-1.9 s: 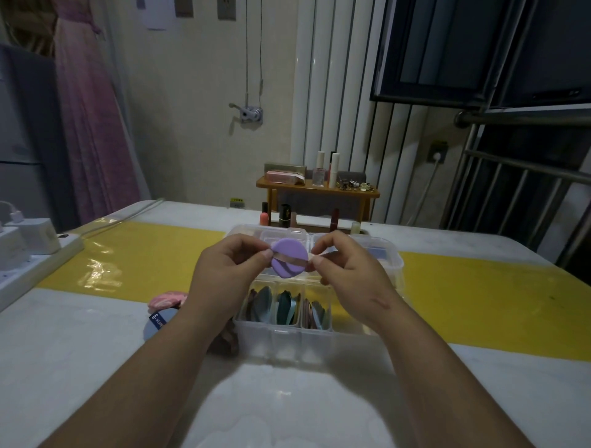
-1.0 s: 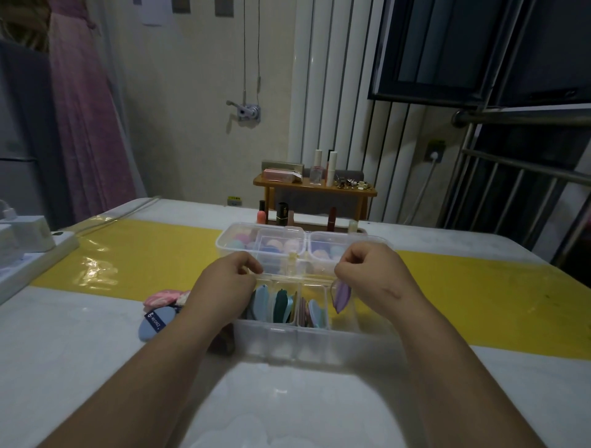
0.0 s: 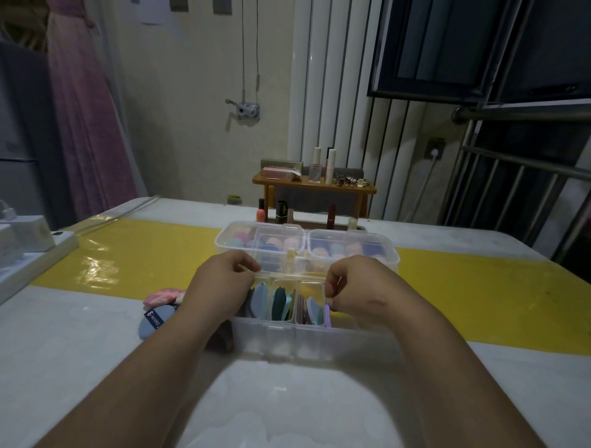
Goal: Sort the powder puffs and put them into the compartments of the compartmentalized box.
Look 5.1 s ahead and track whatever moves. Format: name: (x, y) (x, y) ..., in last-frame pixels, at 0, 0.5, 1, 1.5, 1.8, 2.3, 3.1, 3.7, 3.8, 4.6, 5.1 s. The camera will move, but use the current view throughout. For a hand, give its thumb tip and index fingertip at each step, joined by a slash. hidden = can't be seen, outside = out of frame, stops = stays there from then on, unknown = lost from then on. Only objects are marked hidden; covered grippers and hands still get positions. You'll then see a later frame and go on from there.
pink and white striped powder puff: hidden hidden hidden hidden hidden hidden (254, 243) (288, 257) (290, 259) (339, 287) (343, 310)
left hand: (246, 274)/(261, 268) (241, 265)/(250, 260) (204, 276)/(222, 269) (220, 291)/(205, 285) (214, 287)/(205, 279) (190, 277)/(199, 269) (228, 249)/(247, 232) (268, 259)/(280, 248) (271, 261)/(283, 250) (257, 259)/(264, 253) (251, 258)/(259, 252)
right hand: (336, 299)/(329, 299) (337, 292)/(327, 294) (322, 277)/(310, 276) (319, 278)/(307, 275) (320, 275)/(308, 274) (319, 273)/(307, 272) (317, 272)/(305, 270) (309, 256)/(307, 250) (306, 256)/(302, 252) (344, 262)/(343, 269) (337, 283)/(336, 290)

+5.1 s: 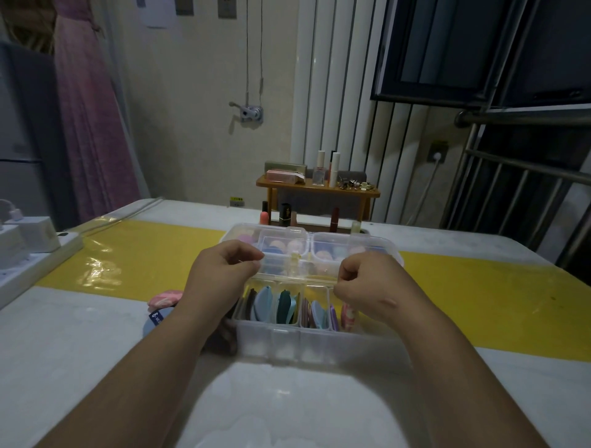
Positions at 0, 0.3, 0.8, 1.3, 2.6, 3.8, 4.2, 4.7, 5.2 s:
pink and white striped powder puff: (347, 314) (345, 321) (338, 323) stops
gray-blue puff with light blue ribbon: hidden hidden hidden (201, 323) (205, 325) (281, 254) (293, 258) (350, 284) (352, 302)
left hand: (255, 261)/(263, 255) (255, 261)/(263, 256) (249, 258)/(258, 254) (216, 273)/(233, 266) (215, 288)/(219, 295) (262, 259)/(262, 255) (273, 261)/(278, 253) (258, 261)/(269, 254) (254, 259)/(264, 255)
right hand: (341, 287)/(340, 294) (336, 292)/(338, 299) (335, 300)/(328, 308) (339, 292)/(329, 298) (342, 276)/(324, 280) (318, 269)/(306, 249) (312, 262)/(301, 254) (346, 259)/(344, 267) (346, 277)/(346, 288)

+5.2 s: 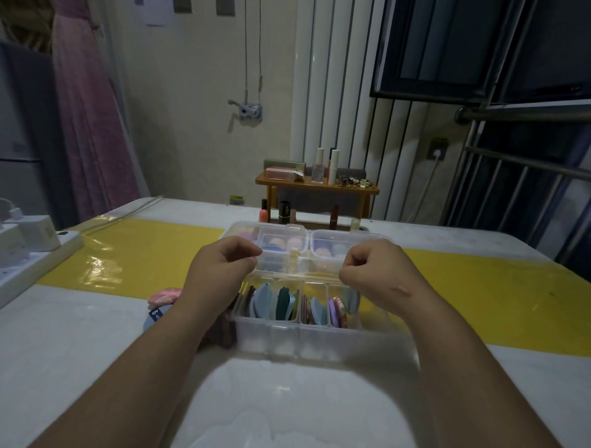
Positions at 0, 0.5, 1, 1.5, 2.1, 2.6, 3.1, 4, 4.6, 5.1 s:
gray-blue puff with light blue ribbon: (351, 298) (348, 317) (332, 313) stops
dark green puff with black ribbon: hidden hidden hidden (217, 296) (217, 271) (254, 244) (292, 266) (352, 311) (348, 314) (345, 313)
left hand: (253, 257)/(264, 252) (257, 274)/(266, 272) (238, 276)/(242, 274) (201, 287)/(217, 275) (205, 258)/(209, 252) (235, 244)/(245, 238) (272, 263)/(283, 261) (261, 263)/(272, 261) (255, 260)/(267, 257) (198, 272)/(229, 262)
right hand: (345, 273)/(345, 284) (333, 300)/(332, 299) (318, 286)/(327, 288) (309, 272)/(313, 277) (307, 271)/(313, 278) (309, 262)/(307, 260) (305, 261)/(297, 255) (343, 288)/(341, 301) (351, 292)/(341, 299) (349, 297)/(345, 296)

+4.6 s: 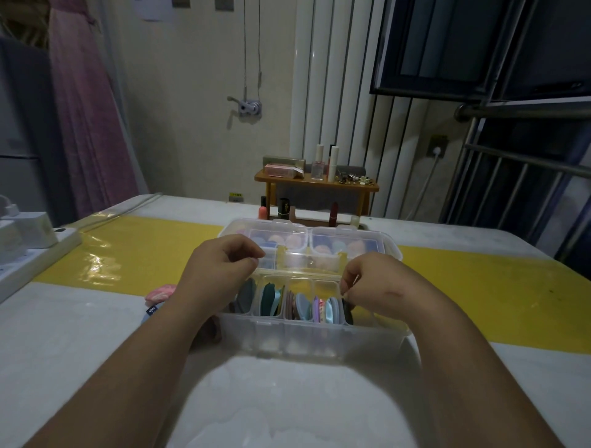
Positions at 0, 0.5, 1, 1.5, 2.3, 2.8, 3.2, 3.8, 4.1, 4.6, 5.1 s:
dark green puff with black ribbon: (215, 298) (215, 298) (215, 288) (215, 276) (250, 242) (288, 263) (343, 263) (357, 306) (354, 312) (350, 313) (346, 314)
left hand: (254, 257)/(266, 254) (197, 269)/(228, 259) (227, 286)/(215, 282) (209, 267)/(207, 264) (240, 248)/(235, 246) (273, 265)/(275, 258) (260, 257)/(265, 252) (255, 257)/(259, 254) (250, 252)/(254, 250) (203, 270)/(231, 258) (216, 310)/(217, 315)
right hand: (350, 289)/(341, 296) (349, 294)/(344, 293) (344, 282)/(334, 283) (339, 274)/(329, 274) (322, 268)/(314, 266) (307, 261)/(295, 254) (349, 249)/(345, 254) (344, 280)/(345, 288) (348, 289)/(343, 295) (352, 294)/(343, 293) (347, 281)/(334, 284)

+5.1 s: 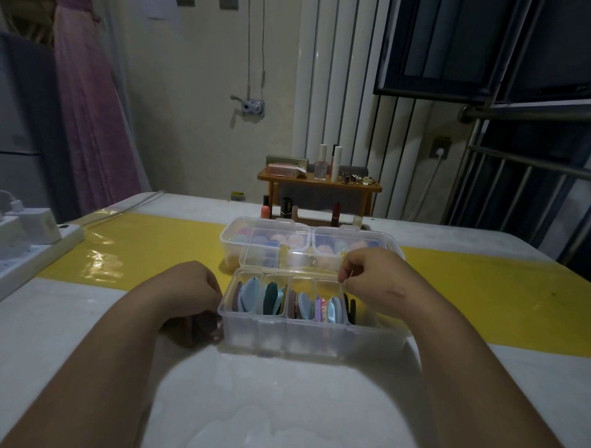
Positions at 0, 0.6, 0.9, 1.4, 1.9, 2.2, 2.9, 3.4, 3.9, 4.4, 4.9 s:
mauve round powder puff: (207, 322) (222, 260) (251, 242) (294, 257) (370, 290) (365, 310) (340, 309) stops
olive-brown powder puff: (182, 331) (182, 331) (182, 331) (182, 331) (182, 331) (182, 331) (182, 331) (182, 331) (182, 331) (167, 330) (164, 274)
left hand: (218, 308)/(219, 313) (218, 244)/(216, 244) (239, 240)/(235, 236) (275, 259)/(277, 255) (235, 269)/(255, 266) (233, 266)/(251, 263) (223, 260)/(226, 251) (207, 265)/(207, 268) (202, 277)/(193, 295) (184, 310)/(186, 300) (162, 260)/(160, 260)
right hand: (349, 281)/(336, 284) (336, 274)/(322, 275) (327, 265)/(316, 264) (311, 259)/(301, 256) (362, 265)/(362, 276) (350, 286)/(352, 295) (331, 281)/(330, 283) (322, 263)/(314, 266) (286, 276)/(282, 282) (290, 271)/(286, 276) (295, 265)/(288, 270)

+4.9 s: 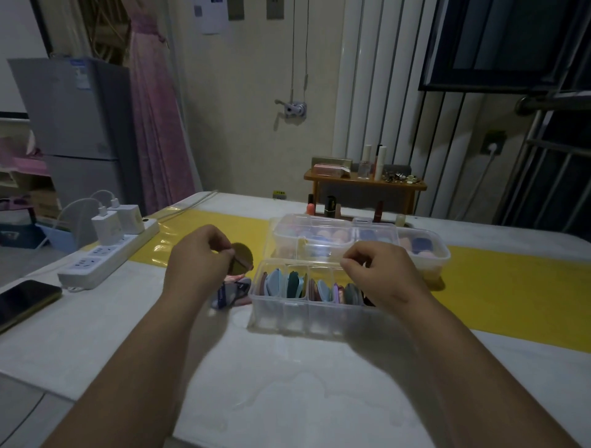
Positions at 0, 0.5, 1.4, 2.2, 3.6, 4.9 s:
olive-brown powder puff: (237, 259) (303, 239) (381, 261) (400, 290) hidden (386, 296)
blue puff with navy lettered ribbon: (233, 292) hidden hidden hidden (235, 291) (343, 246)
left hand: (230, 249)/(229, 248) (286, 237)/(284, 233) (322, 260)/(323, 258) (323, 262)/(324, 260) (223, 289)/(232, 279) (326, 234)/(329, 233)
right hand: (343, 256)/(338, 261) (342, 247)/(337, 243) (391, 242)/(381, 245) (390, 262)/(389, 270) (339, 269)/(331, 274) (357, 243)/(356, 242)

